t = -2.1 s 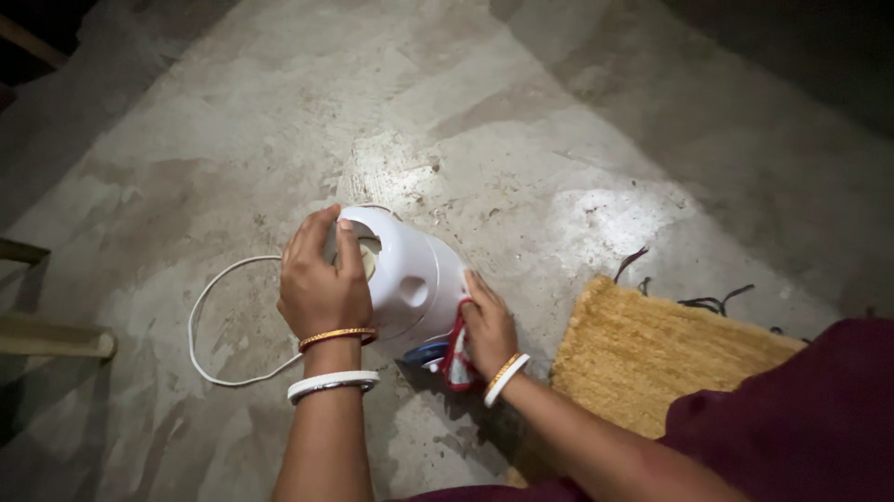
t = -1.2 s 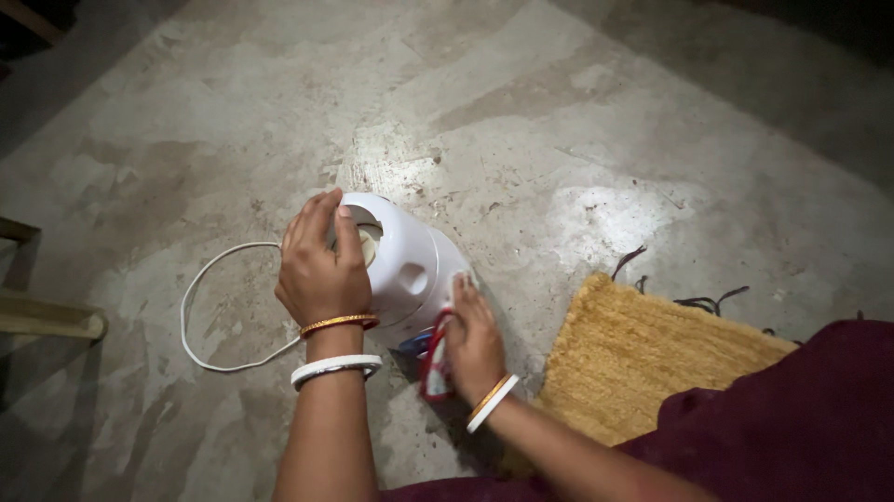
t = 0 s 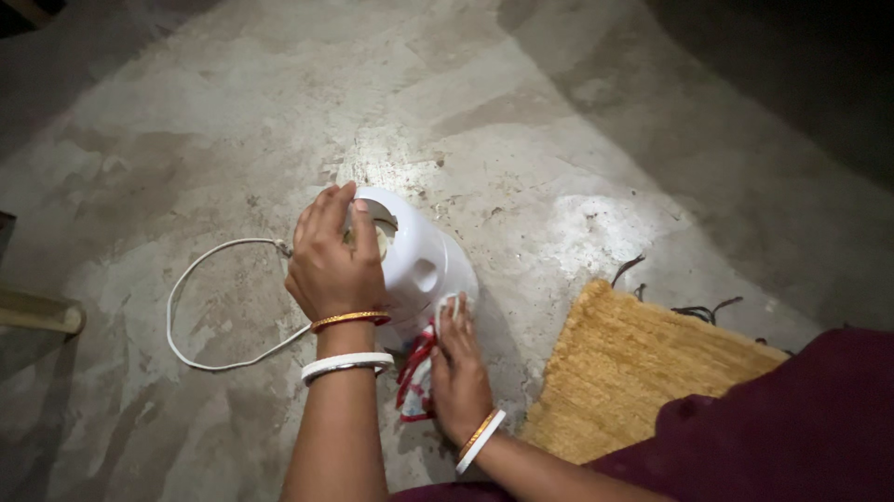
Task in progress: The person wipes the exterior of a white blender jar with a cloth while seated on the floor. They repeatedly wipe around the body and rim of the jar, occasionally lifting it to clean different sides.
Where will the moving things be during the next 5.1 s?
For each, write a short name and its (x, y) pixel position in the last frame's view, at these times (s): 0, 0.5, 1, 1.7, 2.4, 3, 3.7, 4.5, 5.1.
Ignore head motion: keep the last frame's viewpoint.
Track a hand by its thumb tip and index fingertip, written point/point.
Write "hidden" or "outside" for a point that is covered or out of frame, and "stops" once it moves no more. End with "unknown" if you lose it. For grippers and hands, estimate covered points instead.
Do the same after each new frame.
red and white cloth: (420, 371) (422, 360) (434, 369) (430, 372) (441, 345) (431, 365) (437, 357) (438, 354) (451, 329)
right hand: (438, 348)/(448, 298) (437, 313)/(458, 274) (454, 330)/(467, 295) (451, 334)/(459, 309) (463, 299)/(468, 261) (447, 329)/(461, 291) (448, 324)/(461, 282) (455, 315)/(462, 278) (463, 277)/(463, 248)

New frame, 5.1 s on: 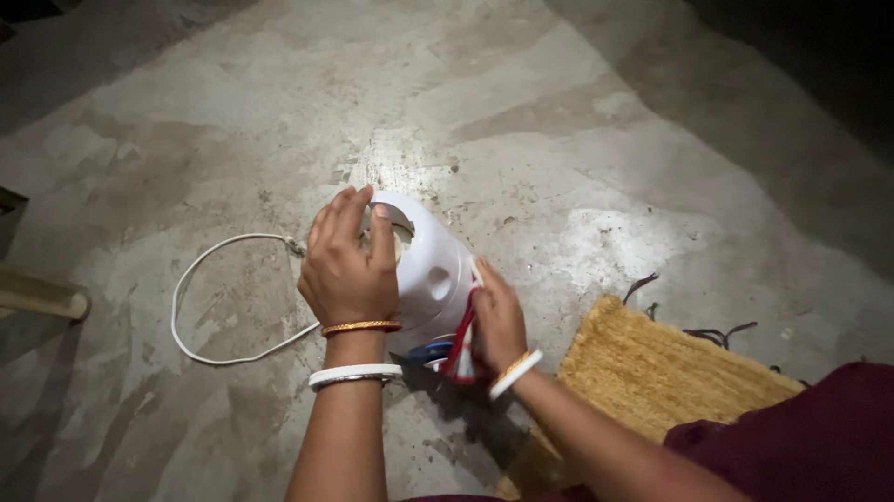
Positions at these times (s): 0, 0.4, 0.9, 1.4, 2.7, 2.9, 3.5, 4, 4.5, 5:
red and white cloth: (462, 342) (464, 352) (475, 376) (485, 345) (503, 323) (501, 328) (502, 327) (497, 352) (495, 340) (501, 309)
left hand: (378, 209)/(367, 188) (382, 211)/(371, 191) (435, 230)/(376, 191) (451, 270)/(394, 194) (460, 324)/(338, 299) (461, 324)/(340, 299) (463, 322)/(342, 296) (458, 326)/(337, 299) (454, 329)/(338, 301) (461, 323)/(338, 298)
right hand: (477, 289)/(477, 260) (481, 309)/(485, 276) (487, 332)/(489, 302) (492, 296)/(487, 267) (503, 280)/(492, 262) (504, 281)/(493, 264) (508, 279)/(494, 260) (507, 305)/(502, 280) (504, 296)/(495, 271) (492, 259)/(474, 247)

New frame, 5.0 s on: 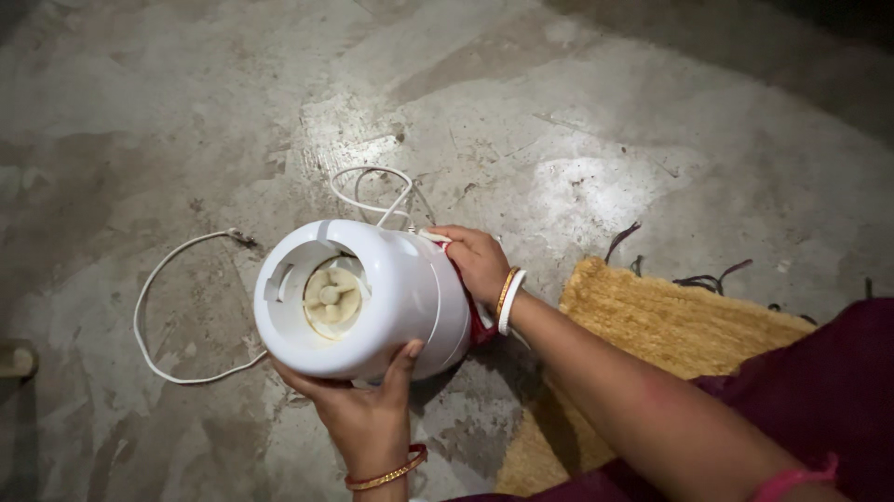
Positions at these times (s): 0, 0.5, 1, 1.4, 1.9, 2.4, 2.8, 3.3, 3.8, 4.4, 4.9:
red and white cloth: (471, 300) (460, 343) (456, 352) (459, 352) (449, 369) (465, 317) (437, 376) (442, 354) (450, 309) (448, 335) (453, 339)
left hand: (419, 344)/(271, 342) (420, 337)/(274, 339) (421, 337)/(270, 340) (425, 334)/(270, 334) (424, 335)/(270, 333) (427, 334)/(270, 331) (421, 332)/(270, 330) (423, 328)/(270, 326) (421, 327)/(265, 327) (426, 321)/(270, 320) (430, 318)/(277, 320)
right hand: (451, 247)/(430, 235) (473, 298)/(463, 265) (473, 297)/(467, 266) (472, 285)/(463, 254) (469, 314)/(466, 273) (457, 253)/(435, 235) (451, 327)/(456, 278) (457, 295)/(453, 254) (450, 256)/(431, 224) (453, 273)/(440, 229) (444, 279)/(433, 228)

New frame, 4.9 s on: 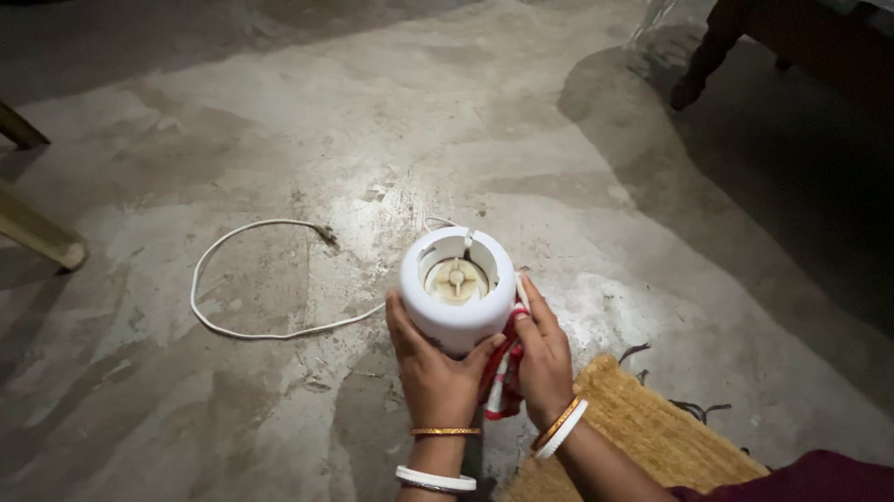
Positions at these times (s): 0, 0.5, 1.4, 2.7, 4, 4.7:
white blender base: (458, 296) (457, 298) (457, 300) (461, 318) (440, 328) (444, 325)
red and white cloth: (506, 367) (518, 309) (531, 321) (450, 247) (526, 332) (530, 338)
left hand: (504, 339)/(386, 295) (503, 339)/(387, 300) (499, 338)/(387, 297) (493, 349)/(396, 281) (483, 341)/(392, 282) (487, 348)/(398, 282)
right hand: (521, 316)/(519, 277) (514, 250)/(487, 230) (507, 262)/(488, 235) (468, 260)/(451, 240) (460, 287)/(474, 280) (456, 293)/(464, 285)

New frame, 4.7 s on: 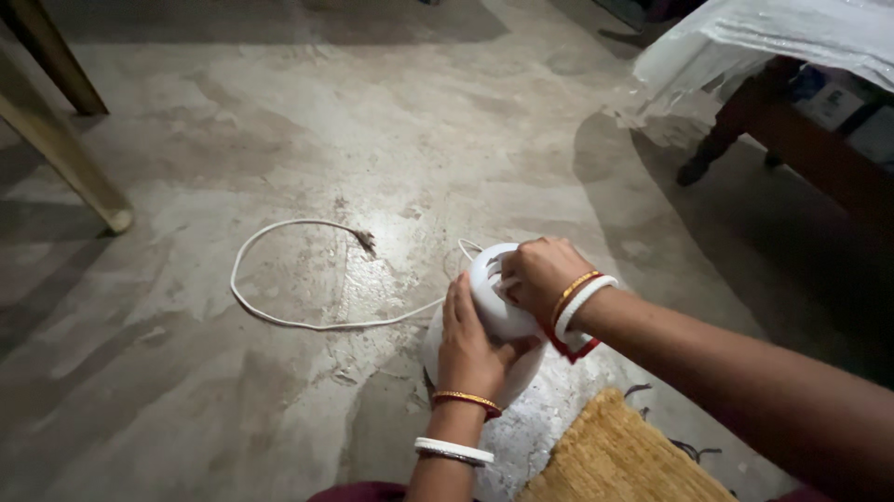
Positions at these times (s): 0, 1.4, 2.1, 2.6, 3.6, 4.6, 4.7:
red and white cloth: (570, 339) (540, 294) (541, 271) (540, 268) (548, 231) (599, 323) (571, 331)
right hand: (508, 290)/(514, 285) (555, 315)/(533, 302) (562, 296)/(543, 291) (562, 290)/(541, 289) (534, 268)/(509, 265) (557, 276)/(532, 264) (541, 262)/(519, 245)

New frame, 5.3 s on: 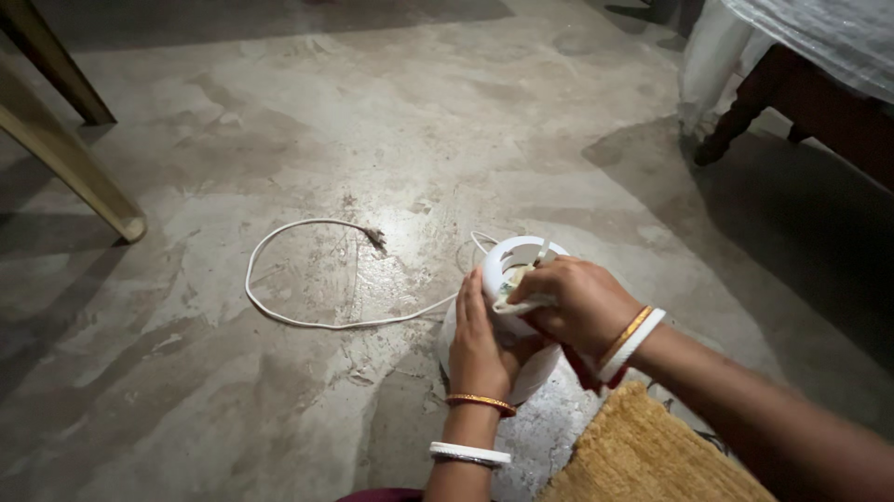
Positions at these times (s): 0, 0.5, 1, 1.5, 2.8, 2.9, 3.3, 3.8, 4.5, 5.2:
white blender base: (510, 314) (502, 312) (517, 317) (516, 310) (524, 302) (525, 302) (524, 302) (523, 297) (527, 296) (524, 304)
red and white cloth: (573, 349) (537, 341) (507, 321) (552, 297) (557, 330) (561, 319) (532, 358) (538, 334) (540, 336) (536, 353)
left hand: (549, 334)/(472, 262) (526, 334)/(465, 271) (523, 317)/(474, 267) (538, 337)/(466, 265) (489, 251)/(477, 233) (486, 254)/(479, 231) (482, 254)/(480, 232) (483, 256)/(481, 230) stops
right hand: (530, 316)/(517, 301) (504, 299)/(498, 284) (489, 271)/(496, 266) (566, 310)/(546, 305) (569, 294)/(566, 266) (563, 272)/(547, 252) (545, 343)/(562, 308) (561, 302)/(557, 279) (559, 307)/(553, 283) (557, 299)/(537, 285)

